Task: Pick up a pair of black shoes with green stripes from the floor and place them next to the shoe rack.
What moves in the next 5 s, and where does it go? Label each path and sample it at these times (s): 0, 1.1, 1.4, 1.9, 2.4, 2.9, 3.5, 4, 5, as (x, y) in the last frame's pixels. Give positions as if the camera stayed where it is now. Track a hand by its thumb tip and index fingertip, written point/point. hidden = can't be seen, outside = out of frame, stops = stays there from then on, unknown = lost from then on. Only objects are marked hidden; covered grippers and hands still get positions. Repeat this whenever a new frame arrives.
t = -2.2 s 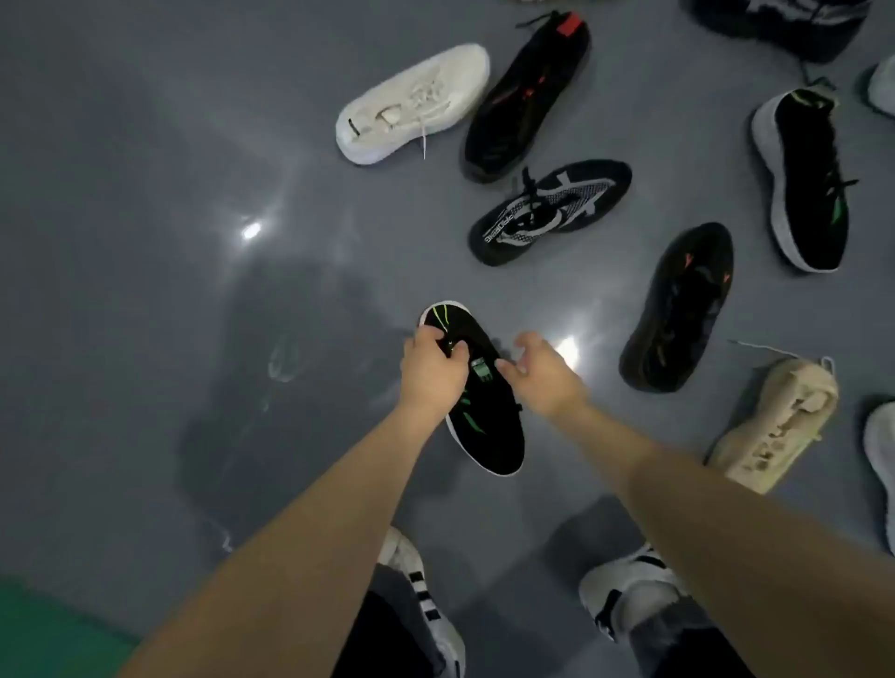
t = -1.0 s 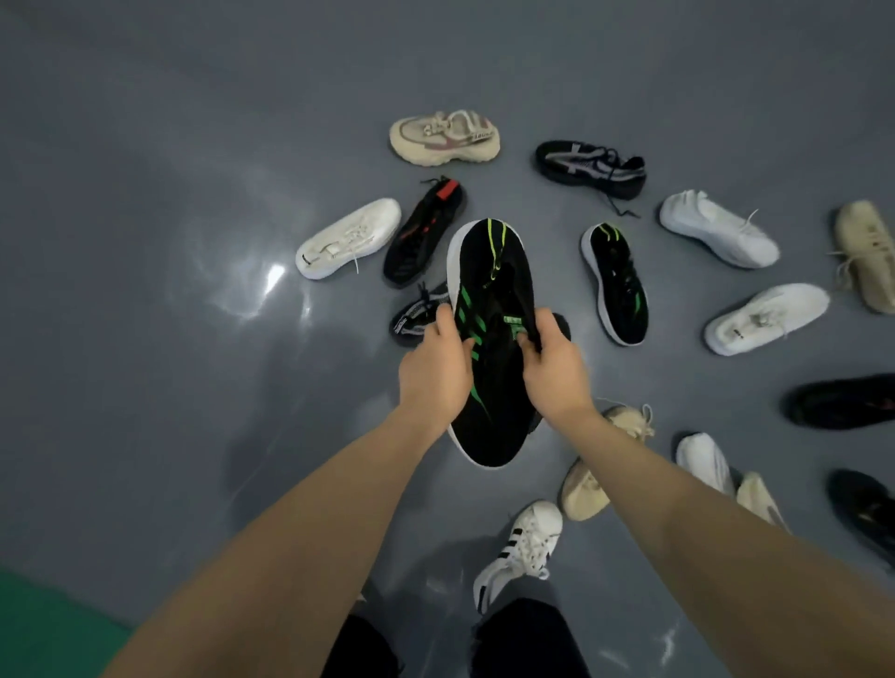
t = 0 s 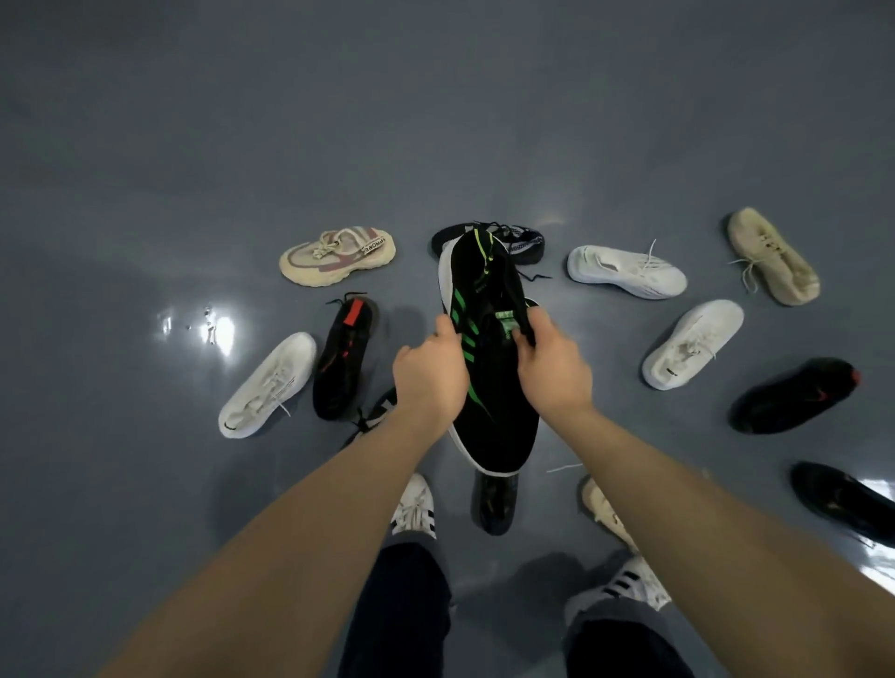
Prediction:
black shoe with green stripes and green tongue label: (491, 352) (509, 372) (509, 368) (446, 298) outside hidden hidden hidden outside
black shoe with green stripes: hidden (537, 354) (553, 363) (532, 273) outside hidden hidden hidden outside
left hand: (444, 368)/(439, 355) (485, 365)/(477, 369) (482, 358)/(474, 361) (386, 289)/(379, 275) outside unknown
right hand: (523, 328)/(524, 332) (556, 369)/(566, 366) (573, 363)/(581, 367) (572, 269)/(591, 277) outside unknown

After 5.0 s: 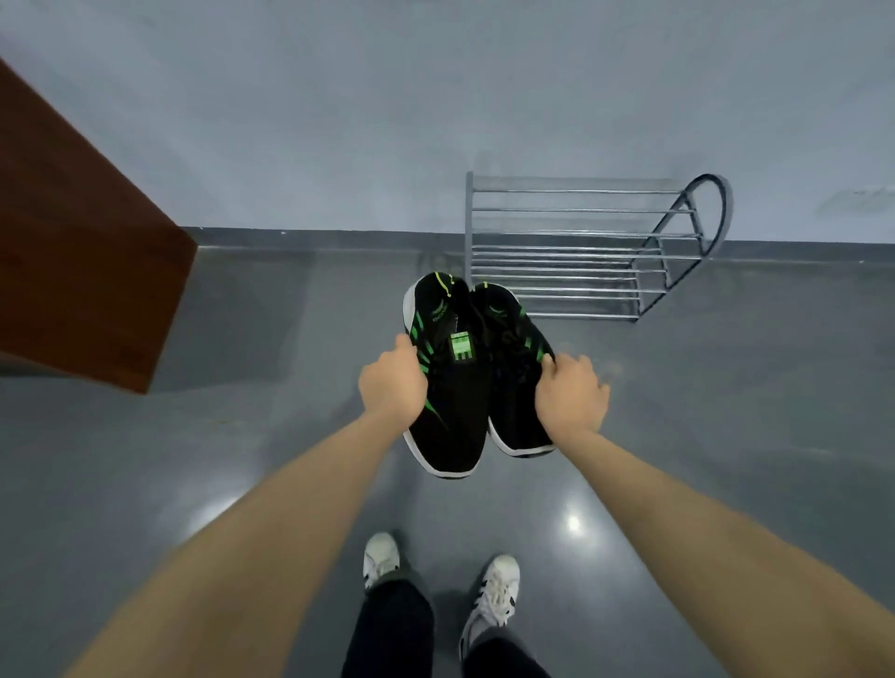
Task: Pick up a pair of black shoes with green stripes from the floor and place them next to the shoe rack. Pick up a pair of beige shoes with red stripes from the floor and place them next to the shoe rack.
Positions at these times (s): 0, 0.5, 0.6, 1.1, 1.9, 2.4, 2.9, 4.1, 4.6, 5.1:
black shoe with green stripes and green tongue label: (449, 375) (441, 351) (442, 358) (442, 361) (440, 361) (440, 359) (446, 346) hidden hidden hidden
black shoe with green stripes: (516, 369) (477, 349) (473, 356) (469, 366) (469, 362) (468, 360) (472, 348) hidden hidden hidden
left hand: (404, 353)/(404, 358) (419, 334)/(417, 343) (423, 342)/(420, 350) (430, 356)/(427, 350) (423, 381)/(426, 350) (434, 382)/(436, 359) (468, 379)/(473, 364) outside outside outside
right hand: (556, 353)/(554, 375) (501, 348)/(500, 359) (495, 355)/(494, 366) (487, 371)/(487, 376) (490, 378)/(485, 381) (478, 386)/(484, 365) (510, 393)/(512, 379) outside outside outside

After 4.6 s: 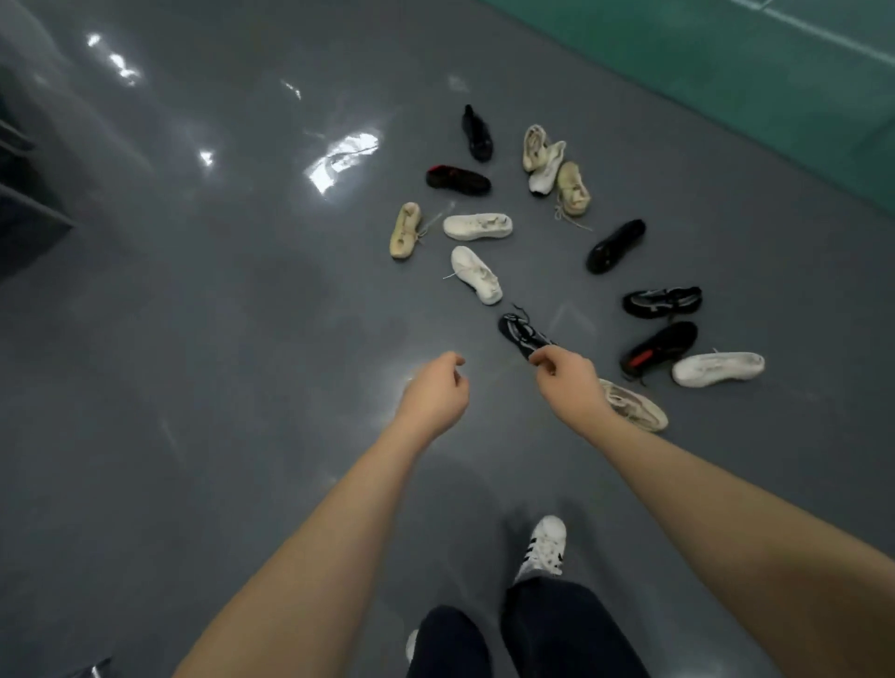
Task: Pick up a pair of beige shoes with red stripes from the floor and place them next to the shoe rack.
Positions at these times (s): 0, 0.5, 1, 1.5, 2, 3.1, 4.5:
beige shoe with red stripes: (632, 407) (632, 407) (632, 407) (632, 407) (625, 401) (604, 257) (504, 10)
left hand: (463, 372)/(464, 357) (607, 288)/(605, 286) (630, 284)/(634, 280) (621, 364)/(624, 362) (597, 403)/(606, 397) (561, 262)/(573, 251) (479, 23)/(478, 21)
right hand: (547, 366)/(531, 359) (662, 306)/(645, 301) (678, 307)/(670, 308) (654, 382)/(648, 379) (622, 413)/(623, 404) (607, 271)/(605, 265) (520, 11)/(513, 13)

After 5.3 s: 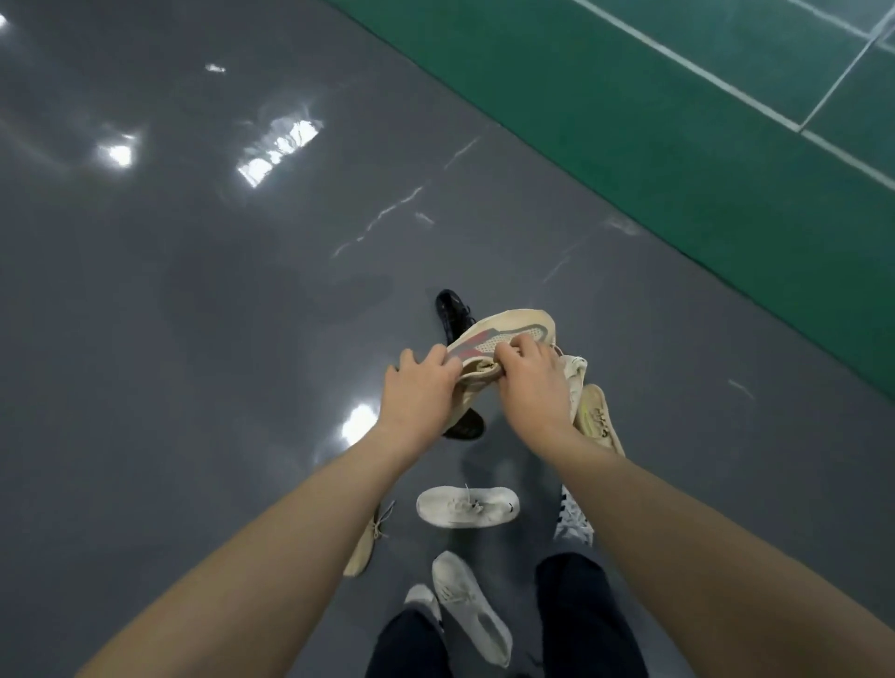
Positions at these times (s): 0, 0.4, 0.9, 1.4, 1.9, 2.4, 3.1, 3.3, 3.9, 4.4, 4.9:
beige shoe with red stripes: (487, 356) (506, 322) (510, 354) (507, 369) (471, 365) (325, 494) outside outside hidden hidden hidden
beige shoe with red stripes and lettered heel strap: (542, 349) (542, 349) (542, 349) (536, 361) (502, 351) (359, 432) outside outside hidden hidden hidden
left hand: (449, 373)/(447, 364) (491, 341)/(487, 336) (496, 385)/(495, 377) (498, 390)/(494, 385) (474, 393)/(470, 386) (343, 489)/(340, 484) outside outside unknown
right hand: (511, 370)/(503, 363) (527, 335)/(519, 329) (539, 370)/(550, 346) (552, 387)/(548, 361) (531, 365)/(512, 340) (385, 428)/(363, 419) outside outside unknown

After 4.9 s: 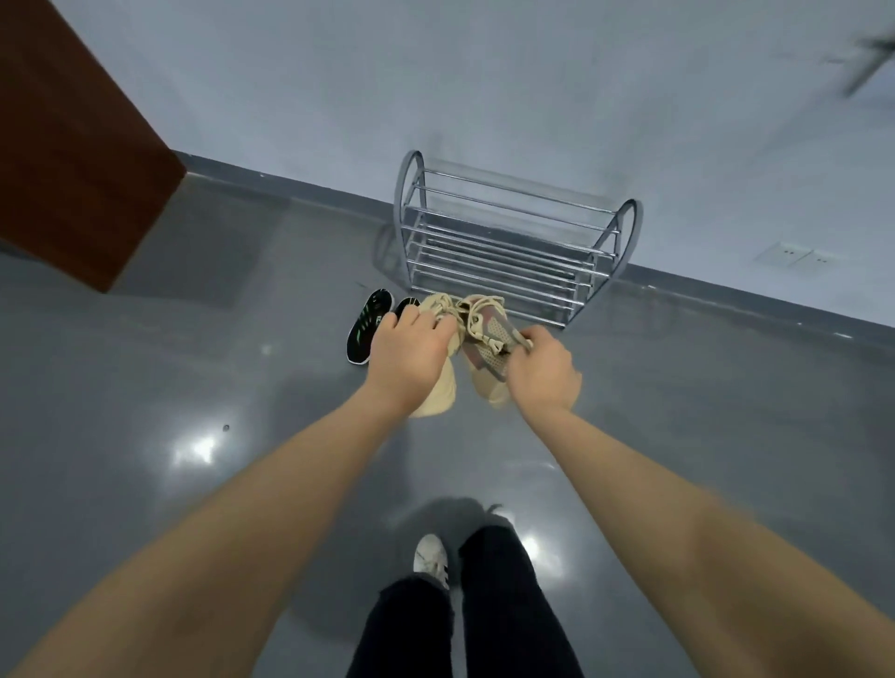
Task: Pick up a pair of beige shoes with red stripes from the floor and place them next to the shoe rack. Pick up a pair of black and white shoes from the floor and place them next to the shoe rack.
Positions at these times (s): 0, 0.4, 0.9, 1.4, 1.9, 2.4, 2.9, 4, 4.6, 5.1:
beige shoe with red stripes: (436, 352) (427, 294) (434, 297) (437, 323) (439, 332) (437, 333) (437, 334) (445, 315) (445, 315) hidden
beige shoe with red stripes and lettered heel strap: (489, 348) (471, 293) (463, 302) (462, 339) (461, 347) (461, 348) (461, 343) (469, 324) (469, 324) hidden
left hand: (424, 352)/(433, 343) (413, 300)/(418, 288) (448, 293)/(441, 292) (425, 349)/(441, 334) (420, 368)/(434, 355) (416, 366)/(430, 362) (420, 364)/(439, 356) (472, 300)/(475, 298) (560, 364)/(578, 362) outside
right hand: (528, 348)/(517, 336) (500, 294)/(492, 291) (476, 309)/(477, 305) (471, 357)/(471, 349) (464, 372)/(473, 363) (466, 370)/(469, 353) (462, 370)/(466, 348) (513, 330)/(512, 323) (589, 439)/(597, 428) outside

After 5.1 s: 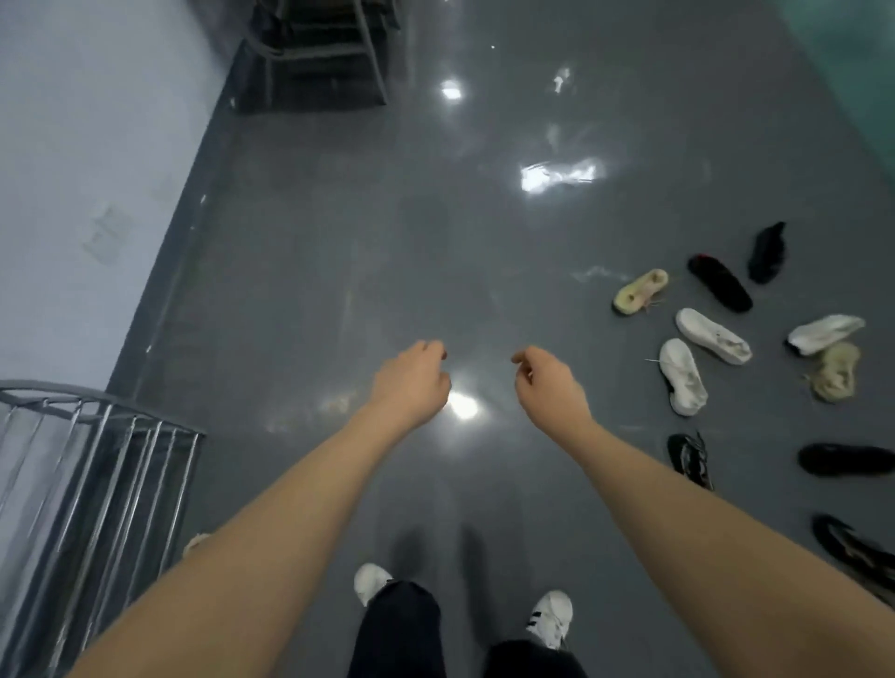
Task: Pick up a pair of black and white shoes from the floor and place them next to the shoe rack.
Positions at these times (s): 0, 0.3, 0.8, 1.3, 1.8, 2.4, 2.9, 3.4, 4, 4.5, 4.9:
black and white mesh shoe: (689, 461) (689, 461) (689, 461) (689, 461) (689, 461) (689, 461) (702, 478) (780, 479) outside outside outside
left hand: (448, 366)/(448, 346) (638, 367)/(633, 348) (861, 399)/(849, 386) outside outside (765, 453)/(763, 452) (704, 465)/(709, 461) (779, 469)/(783, 464) outside outside outside
right hand: (534, 369)/(521, 359) (708, 387)/(690, 376) outside outside outside (774, 488)/(769, 485) (712, 488)/(708, 486) (792, 494)/(788, 490) outside outside outside

